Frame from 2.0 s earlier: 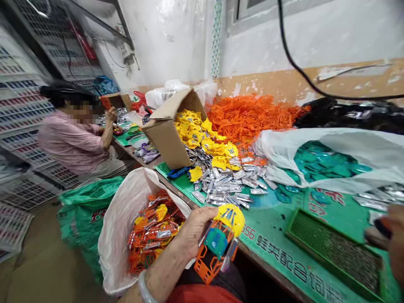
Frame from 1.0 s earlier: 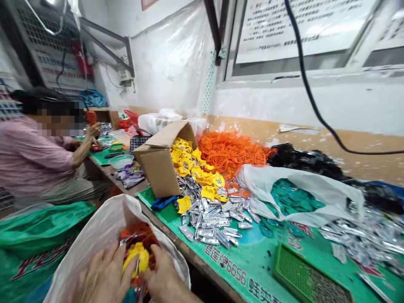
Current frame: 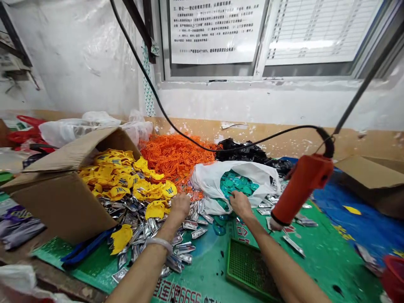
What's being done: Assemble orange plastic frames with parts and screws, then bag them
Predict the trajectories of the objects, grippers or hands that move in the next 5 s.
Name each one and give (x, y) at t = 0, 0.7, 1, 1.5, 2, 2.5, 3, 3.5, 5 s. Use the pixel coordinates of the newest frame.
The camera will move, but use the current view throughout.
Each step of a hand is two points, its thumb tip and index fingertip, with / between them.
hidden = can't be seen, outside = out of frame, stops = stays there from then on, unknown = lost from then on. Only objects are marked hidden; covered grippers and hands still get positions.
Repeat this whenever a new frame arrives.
orange plastic lattice frame: hidden (185, 198) (195, 220) (194, 259) (202, 271) (197, 278) (209, 284) (206, 283) (214, 298)
teal plastic roof piece: hidden (234, 200) (226, 215) (206, 262) (220, 263) (217, 274) (219, 278) (218, 283) (226, 300)
right hand: (228, 196)/(230, 192) (231, 193)/(234, 190) (227, 208)/(228, 206) (209, 275)/(198, 248) (211, 274)/(207, 246) (212, 283)/(207, 252) (214, 288)/(216, 255) (213, 293)/(214, 259) outside/(221, 279)

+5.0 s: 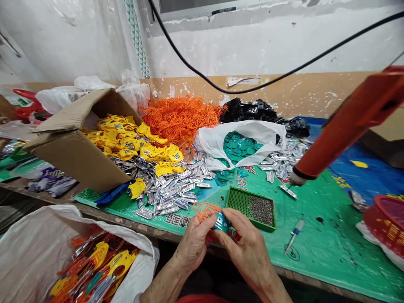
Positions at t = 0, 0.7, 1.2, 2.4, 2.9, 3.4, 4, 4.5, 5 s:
orange electric screwdriver: (350, 125) (350, 125) (350, 125) (350, 125) (350, 125) (350, 125) (273, 159) (273, 161) (269, 163)
orange plastic lattice frame: (211, 221) (215, 223) (214, 221) (215, 223) (216, 223) (224, 233) (220, 225) stops
teal plastic roof piece: (221, 222) (225, 224) (221, 222) (218, 223) (219, 224) (226, 231) (221, 221) stops
left hand: (219, 214)/(224, 212) (220, 214)/(225, 213) (223, 223)/(225, 210) (222, 224)/(223, 217) (223, 224)/(224, 218) (231, 232)/(232, 231) (227, 220)/(225, 216) stops
right hand: (218, 229)/(218, 211) (221, 231)/(222, 212) (221, 227)/(220, 209) (221, 234)/(221, 221) (224, 237)/(221, 218) unknown

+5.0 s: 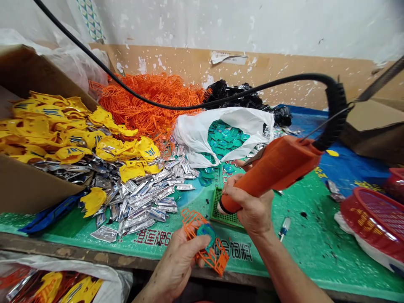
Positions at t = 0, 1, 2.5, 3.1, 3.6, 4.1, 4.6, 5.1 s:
orange electric screwdriver: (270, 173) hidden hidden (287, 176) (276, 177) (274, 178) (341, 190) hidden
left hand: (213, 235)/(211, 229) (215, 238)/(215, 233) (215, 242)/(215, 240) (215, 239)/(210, 237) (212, 234)/(207, 227) (208, 231)/(205, 217) (205, 231)/(202, 220) (205, 232)/(203, 219)
right hand: (227, 186)/(231, 187) (241, 214)/(258, 170) (236, 212)/(248, 175) (232, 189)/(237, 190) (227, 189)/(233, 192) (224, 189)/(230, 191) (258, 197)/(271, 172) (250, 214)/(264, 183)

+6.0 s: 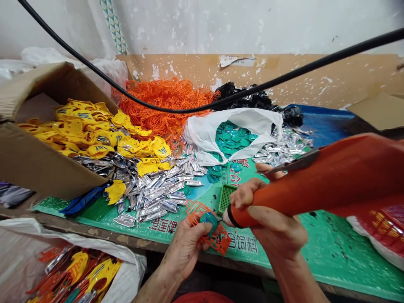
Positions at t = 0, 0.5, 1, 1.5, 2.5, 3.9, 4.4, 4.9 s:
orange electric screwdriver: (322, 183) (291, 167) (281, 169) (279, 169) (299, 181) (305, 142) (392, 96) (392, 96)
small silver plastic side panel: hidden hidden hidden hidden hidden hidden (278, 183) (277, 194)
left hand: (214, 223)/(212, 218) (212, 219)/(210, 213) (211, 218)/(209, 212) (210, 215)/(208, 211) (208, 214)/(209, 213) unknown
right hand: (248, 204)/(260, 171) (240, 186)/(246, 184) (236, 185)/(239, 188) (233, 184)/(238, 189) (244, 203)/(252, 164) (267, 156)/(264, 151) (295, 159)/(298, 155) (278, 188)/(277, 179)

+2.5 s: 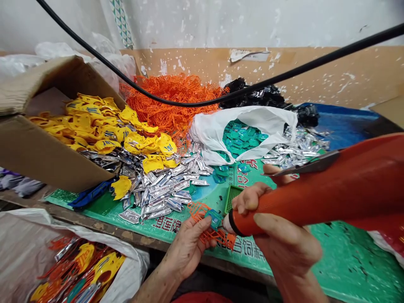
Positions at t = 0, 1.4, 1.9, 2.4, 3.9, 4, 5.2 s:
orange electric screwdriver: (328, 191) (335, 146) outside stops
orange plastic lattice frame: (212, 225) hidden hidden hidden (211, 236) (214, 232) (237, 246)
small silver plastic side panel: hidden hidden (289, 186) (287, 198) (223, 239) (223, 238) (241, 272)
right hand: (259, 211)/(268, 168) (284, 159)/(280, 154) (310, 162)/(313, 158) (289, 192)/(289, 183) (225, 235)/(222, 222) (226, 235)/(224, 223) (247, 280)/(248, 284)

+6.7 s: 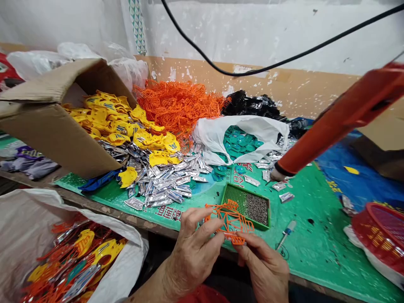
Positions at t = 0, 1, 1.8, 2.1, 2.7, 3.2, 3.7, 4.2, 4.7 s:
orange plastic lattice frame: (227, 222) (227, 215) (226, 219) (225, 221) (226, 224) (228, 229) (229, 234) (230, 235) (229, 241)
teal plastic roof piece: (229, 225) (224, 215) (223, 219) (224, 221) (224, 224) (225, 227) (225, 231) (225, 235) (225, 242)
small silver plastic side panel: hidden hidden hidden hidden hidden (232, 250) (233, 254) (234, 259) (232, 263)
left hand: (216, 236)/(227, 238) (210, 227)/(222, 232) (213, 233)/(221, 242) (213, 235)/(223, 236) (213, 234)/(228, 225) (216, 245)/(232, 245) (219, 254)/(231, 250) (216, 257)/(235, 253) (218, 262)/(231, 272)
right hand: (235, 243)/(234, 237) (233, 236)/(230, 230) (234, 240)/(229, 233) (232, 244)/(230, 236) (234, 244)/(229, 240) (234, 253)/(233, 249) (235, 254)/(229, 252) (238, 261)/(233, 253) (236, 262)/(235, 254)

